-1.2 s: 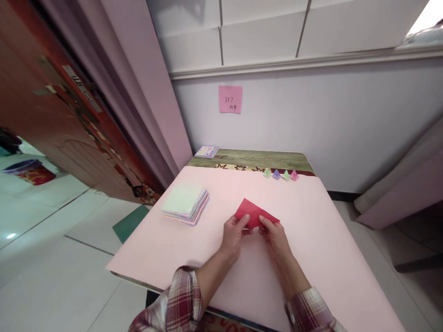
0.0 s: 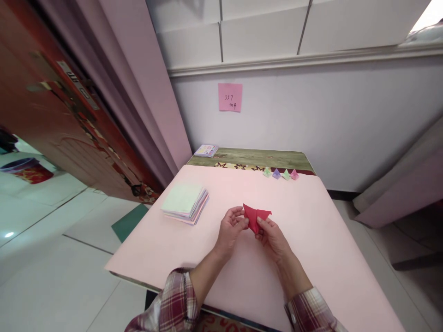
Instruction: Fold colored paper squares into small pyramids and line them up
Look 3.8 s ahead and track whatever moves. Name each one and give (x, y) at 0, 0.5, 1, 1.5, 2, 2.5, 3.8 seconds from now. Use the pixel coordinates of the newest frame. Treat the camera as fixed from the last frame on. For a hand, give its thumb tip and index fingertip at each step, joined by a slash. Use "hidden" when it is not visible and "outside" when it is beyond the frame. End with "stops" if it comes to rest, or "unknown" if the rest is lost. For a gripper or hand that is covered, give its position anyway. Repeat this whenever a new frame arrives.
red origami paper: (255, 218) (254, 217) (250, 215) (249, 216) (249, 218) (242, 217) (246, 223)
left hand: (248, 219)/(244, 210) (250, 221)/(253, 218) (249, 221)/(249, 217) (247, 220)/(248, 218) (236, 211)/(238, 212) (246, 219)/(247, 221) (243, 220)/(246, 221)
right hand: (257, 217)/(254, 218) (257, 218)/(257, 223) (252, 221)/(250, 219) (247, 224)/(246, 224) (247, 225)/(246, 227) (246, 226)/(248, 232) (257, 219)/(250, 223)

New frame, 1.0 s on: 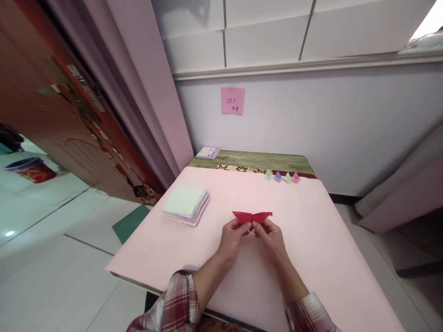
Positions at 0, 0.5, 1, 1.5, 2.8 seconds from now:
red origami paper: (252, 218) (251, 218) (250, 220) (244, 220) (248, 226)
left hand: (251, 224)/(250, 220) (249, 222)/(249, 221) (238, 213)/(239, 214) (247, 221)/(249, 223) (245, 222)/(247, 223)
right hand: (253, 223)/(252, 222) (248, 227)/(247, 227) (249, 227)/(248, 230) (248, 228)/(250, 234) (259, 221)/(251, 225)

